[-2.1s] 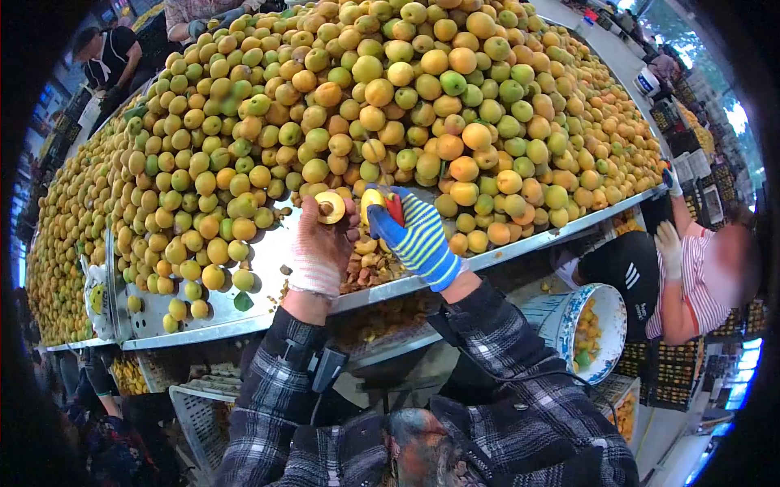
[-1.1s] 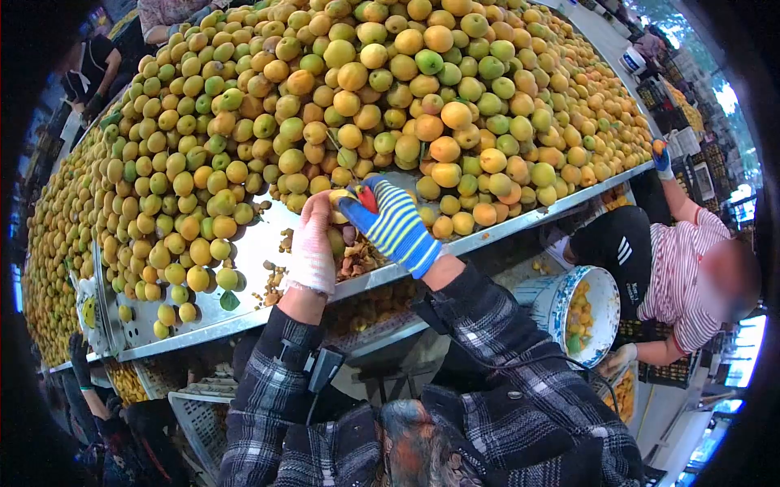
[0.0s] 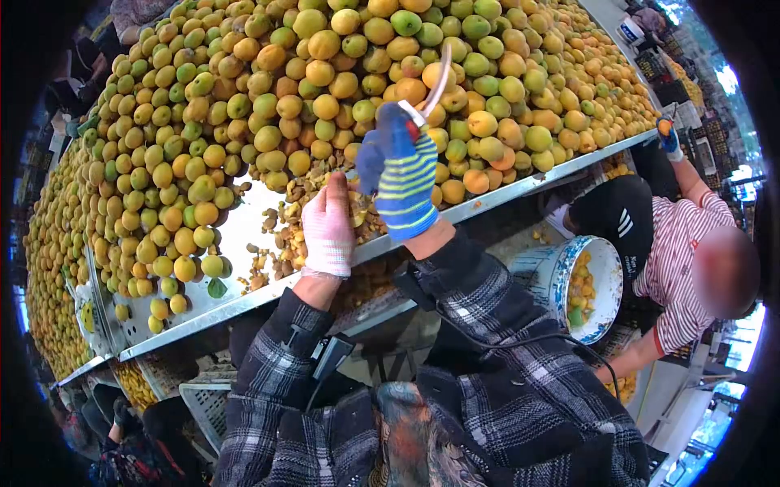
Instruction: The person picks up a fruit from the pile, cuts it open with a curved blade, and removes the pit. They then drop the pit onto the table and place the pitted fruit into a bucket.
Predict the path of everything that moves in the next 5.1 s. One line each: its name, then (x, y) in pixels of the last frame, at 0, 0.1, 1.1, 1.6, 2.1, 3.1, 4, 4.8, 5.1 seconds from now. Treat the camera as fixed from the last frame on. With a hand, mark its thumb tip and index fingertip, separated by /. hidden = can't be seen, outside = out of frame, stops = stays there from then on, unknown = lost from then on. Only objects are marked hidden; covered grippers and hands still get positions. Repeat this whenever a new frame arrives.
curved knife with red handle: (417, 116) (420, 115) (421, 114) (409, 127) (411, 135) (350, 157) (336, 177) (400, 116) (409, 115)
yellow-green apricot: (352, 205) (350, 204) (348, 201) (343, 206) (339, 204) (325, 184) (321, 195) hidden hidden
left hand: (335, 174)/(355, 194) (334, 173)/(355, 194) (320, 179)/(353, 178) (306, 182)/(345, 190) (299, 185)/(340, 185) (339, 180)/(321, 170) (317, 191)/(325, 188) (327, 187)/(324, 172) (336, 147)/(337, 124)
right hand: (381, 110)/(374, 136) (395, 102)/(390, 143) (390, 103)/(385, 138) (394, 109)/(391, 155) (394, 113)/(392, 157) (324, 163)/(349, 168) (326, 193)/(337, 178) (387, 123)/(402, 124) (394, 121)/(412, 122)

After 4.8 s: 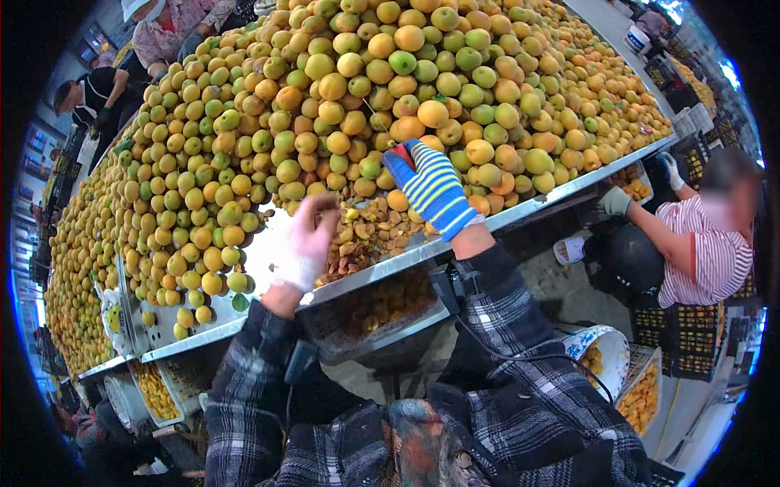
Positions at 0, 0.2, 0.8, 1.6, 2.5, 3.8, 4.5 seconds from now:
curved knife with red handle: (397, 150) (405, 148) (420, 144) (413, 146) (381, 184) (613, 441) (608, 407)
small yellow apricot: hidden hidden hidden (344, 165) (345, 188) (615, 431) hidden
left hand: (336, 214)/(333, 201) (346, 179)/(346, 158) (346, 158)/(333, 132) (348, 174)/(339, 152) (338, 204)/(352, 182) (535, 309)/(555, 301) (426, 314)/(462, 300)
right hand: (385, 157)/(401, 157) (391, 155)/(410, 155) (405, 151)/(423, 153) (400, 153)/(419, 155) (370, 187)/(382, 185) (611, 429)/(611, 430) (607, 404)/(609, 405)

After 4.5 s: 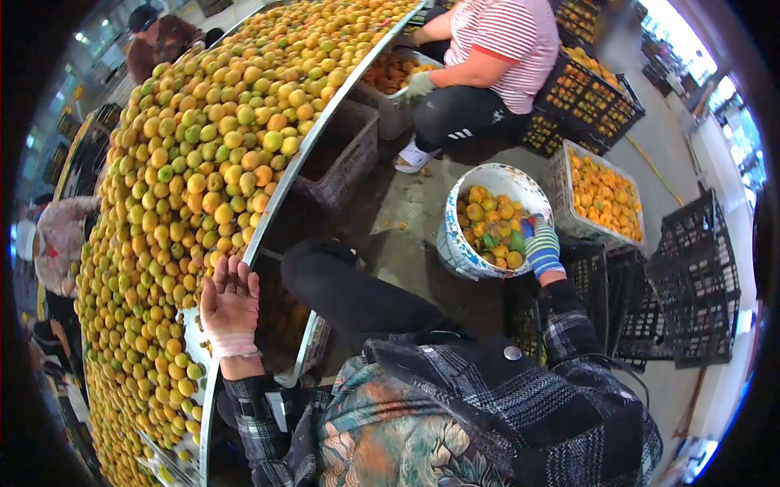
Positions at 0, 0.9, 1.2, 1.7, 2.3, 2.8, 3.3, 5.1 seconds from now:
curved knife with red handle: (531, 223) (177, 263) (317, 148) (351, 184) (224, 199) (154, 273) (165, 271) hidden
yellow-orange apricot: hidden hidden hidden (173, 273) (164, 270) (151, 287) (158, 284) (166, 284)
white and blue bucket: (492, 222) (445, 213) stops
left hand: (204, 280)/(224, 260) (169, 273)/(158, 276) (175, 266)/(161, 272) (172, 265)/(159, 276) (158, 274)/(161, 259) (141, 289)/(146, 277) (145, 282)/(154, 276) (155, 293)/(169, 277)
right hand: (526, 221)/(533, 221) (177, 273)/(184, 262) (307, 156)/(306, 162) (352, 191)/(356, 188) (225, 204)/(229, 210) (156, 277)/(164, 276) (170, 276)/(172, 270) (181, 291)/(187, 287)

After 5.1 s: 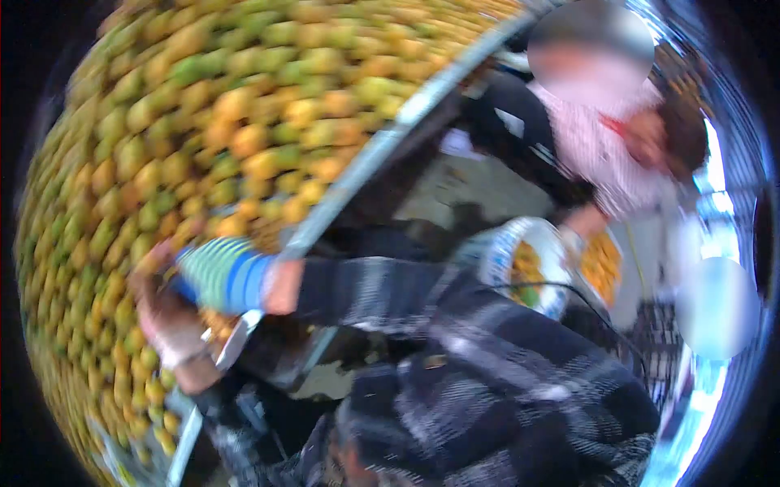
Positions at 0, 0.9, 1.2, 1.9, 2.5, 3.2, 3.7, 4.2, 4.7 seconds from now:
curved knife with red handle: hidden (173, 271) (173, 278) (179, 243) (184, 222) (177, 273) (499, 183) (514, 224) (485, 219)
yellow-orange apricot: (156, 265) (152, 271) (150, 275) (163, 253) (157, 283) (164, 282) (176, 303) (193, 285) (208, 275)
white plastic crate with fruit scraps: (428, 144) (428, 144) (428, 144) (428, 144) (428, 144) (428, 144) (470, 159) (460, 159) (453, 155)
left hand: (136, 281)/(160, 251) (144, 274)/(145, 253) (135, 278)/(139, 254) (182, 269)/(156, 244) (145, 285)/(146, 254) (150, 275)/(162, 257) (156, 283)/(160, 261) (178, 262)/(179, 244) (194, 251)/(196, 236)
right hand: (185, 284)/(193, 273) (177, 300)/(182, 297) (188, 298)/(202, 293) (179, 269)/(202, 247) (179, 244)/(193, 236) (180, 299)/(190, 271) (499, 175)/(499, 182) (515, 219)/(519, 228) (480, 218)/(485, 222)

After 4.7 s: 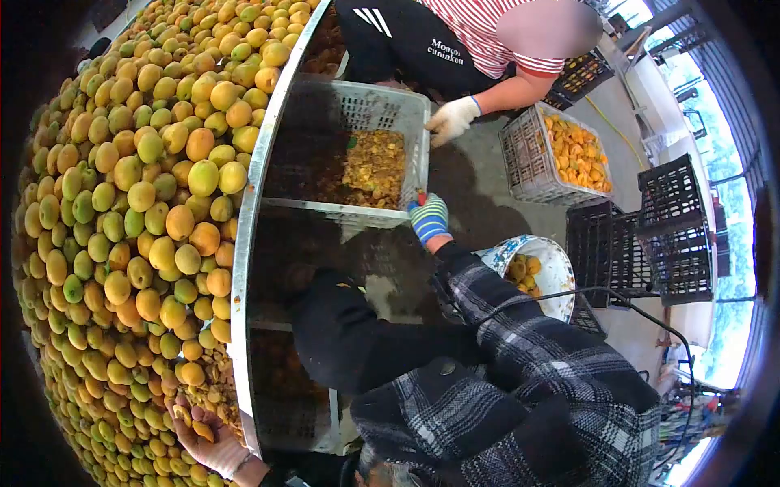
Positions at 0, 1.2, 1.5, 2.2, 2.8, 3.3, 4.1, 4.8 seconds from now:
curved knife with red handle: (422, 198) (132, 349) (131, 415) (145, 401) (137, 375) (137, 382) (141, 385) (138, 371)
yellow-orange apricot: (196, 425) (211, 445) (216, 444) (227, 437) (208, 433) (190, 429) (197, 443) (186, 431)
white plastic crate with fruit scraps: (350, 152) (442, 194) stops
left hand: (174, 418)/(170, 400) (177, 437)/(183, 425) (174, 439)/(180, 420) (189, 431)/(193, 409) (183, 441)/(189, 421) (176, 440)/(171, 414) (176, 444)/(175, 421) (169, 436)/(170, 410)
right hand: (415, 201)/(424, 200) (132, 390)/(135, 379) (128, 434)/(135, 435) (140, 415)/(141, 407) (129, 369)/(123, 370) (130, 400)/(131, 393) (135, 407)/(135, 400) (132, 392)/(129, 387)

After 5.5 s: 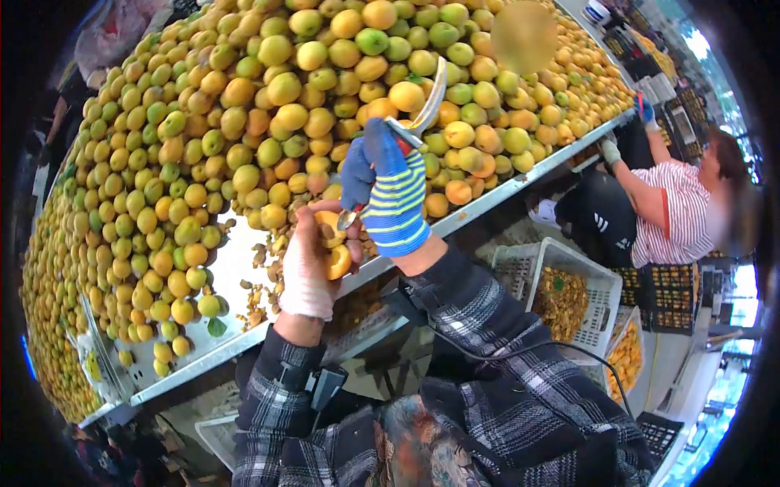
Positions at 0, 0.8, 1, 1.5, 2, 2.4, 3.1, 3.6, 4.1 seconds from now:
curved knife with red handle: (405, 135) (360, 173) (381, 144) (393, 134) (425, 130) (389, 155) (387, 137) (301, 239) (348, 173)
yellow-orange apricot: (330, 231) (343, 256) (345, 255) (344, 251) (337, 231) (350, 240) (340, 241) (294, 234) hidden
left hand: (300, 207)/(338, 207) (314, 204)/(337, 204) (318, 207)/(335, 212) (316, 203)/(336, 209) (331, 212)/(349, 207) (314, 199)/(353, 215) (300, 194)/(347, 225) (268, 200)/(303, 202) (385, 329)/(372, 312)
right hand: (374, 122)/(375, 161) (313, 171)/(324, 176) (339, 156)/(332, 144) (362, 123)/(361, 159) (394, 115)/(386, 153) (357, 143)/(350, 146) (367, 120)/(373, 158) (308, 237)/(303, 221) (324, 186)/(348, 170)

